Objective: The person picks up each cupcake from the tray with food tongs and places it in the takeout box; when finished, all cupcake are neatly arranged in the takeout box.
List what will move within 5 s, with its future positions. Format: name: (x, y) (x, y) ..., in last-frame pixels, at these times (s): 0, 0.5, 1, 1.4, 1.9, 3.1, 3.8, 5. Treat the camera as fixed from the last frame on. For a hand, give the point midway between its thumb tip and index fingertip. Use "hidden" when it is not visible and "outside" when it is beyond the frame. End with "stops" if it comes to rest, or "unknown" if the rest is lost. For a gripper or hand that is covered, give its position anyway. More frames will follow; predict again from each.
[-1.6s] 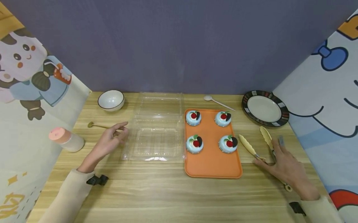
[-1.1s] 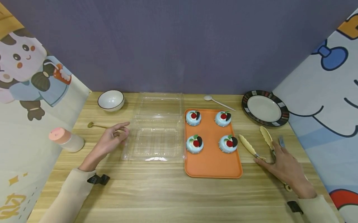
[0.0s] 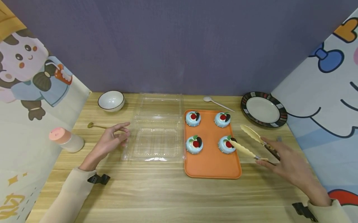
cream-tipped food tongs: (261, 151) (253, 155) (254, 154) (250, 142) (214, 130) (166, 138) (171, 131) (247, 124)
blue cupcake with cherry: (227, 145) (227, 145) (227, 145) (222, 134) (187, 128) (142, 148) stops
right hand: (262, 151) (255, 156) (254, 155) (251, 144) (216, 134) (165, 141) (171, 135) (252, 128)

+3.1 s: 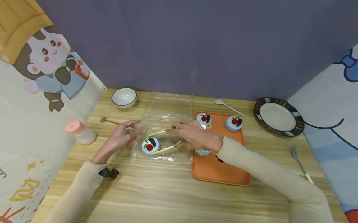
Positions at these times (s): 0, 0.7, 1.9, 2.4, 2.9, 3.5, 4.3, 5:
cream-tipped food tongs: (176, 138) (181, 133) (261, 134) (260, 132) (259, 131) (247, 126) (194, 128) (186, 131)
blue cupcake with cherry: (234, 124) (234, 124) (234, 124) (233, 122) (231, 121) (219, 114) (168, 128) (161, 132)
right hand: (173, 141) (180, 135) (265, 134) (261, 133) (260, 132) (249, 127) (194, 131) (184, 132)

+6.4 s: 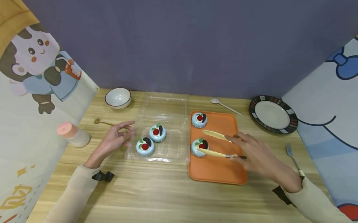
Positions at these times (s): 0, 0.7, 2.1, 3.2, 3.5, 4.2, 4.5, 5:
cream-tipped food tongs: (229, 149) (228, 154) (204, 141) (189, 143) (189, 142) (200, 137) (207, 131) (229, 125)
blue cupcake with cherry: (200, 147) (200, 148) (173, 138) (163, 147) stops
right hand: (229, 150) (227, 156) (204, 143) (188, 146) (187, 147) (199, 139) (208, 134) (229, 126)

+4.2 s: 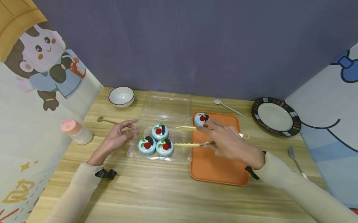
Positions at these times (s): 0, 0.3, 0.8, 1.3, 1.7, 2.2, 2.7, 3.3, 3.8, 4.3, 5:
cream-tipped food tongs: (202, 137) (210, 132) (231, 126) (228, 127) (224, 126) (225, 127) (229, 132) (225, 130) (207, 134) (200, 135) (198, 135)
blue cupcake with cherry: (201, 120) (201, 120) (201, 120) (201, 120) (202, 119) (202, 120) (205, 125) (201, 120) (181, 129) (177, 133) (177, 135)
right hand: (201, 139) (210, 134) (232, 127) (230, 128) (224, 126) (224, 126) (230, 134) (226, 130) (207, 136) (201, 137) (197, 138)

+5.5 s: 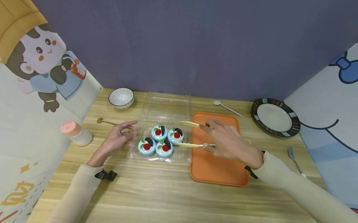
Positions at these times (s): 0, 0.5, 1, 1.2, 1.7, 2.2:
cream-tipped food tongs: (202, 136) (233, 138) (263, 146) (267, 150) (271, 155) (270, 159)
right hand: (202, 139) (234, 138) (266, 147) (270, 151) (275, 157) (273, 159)

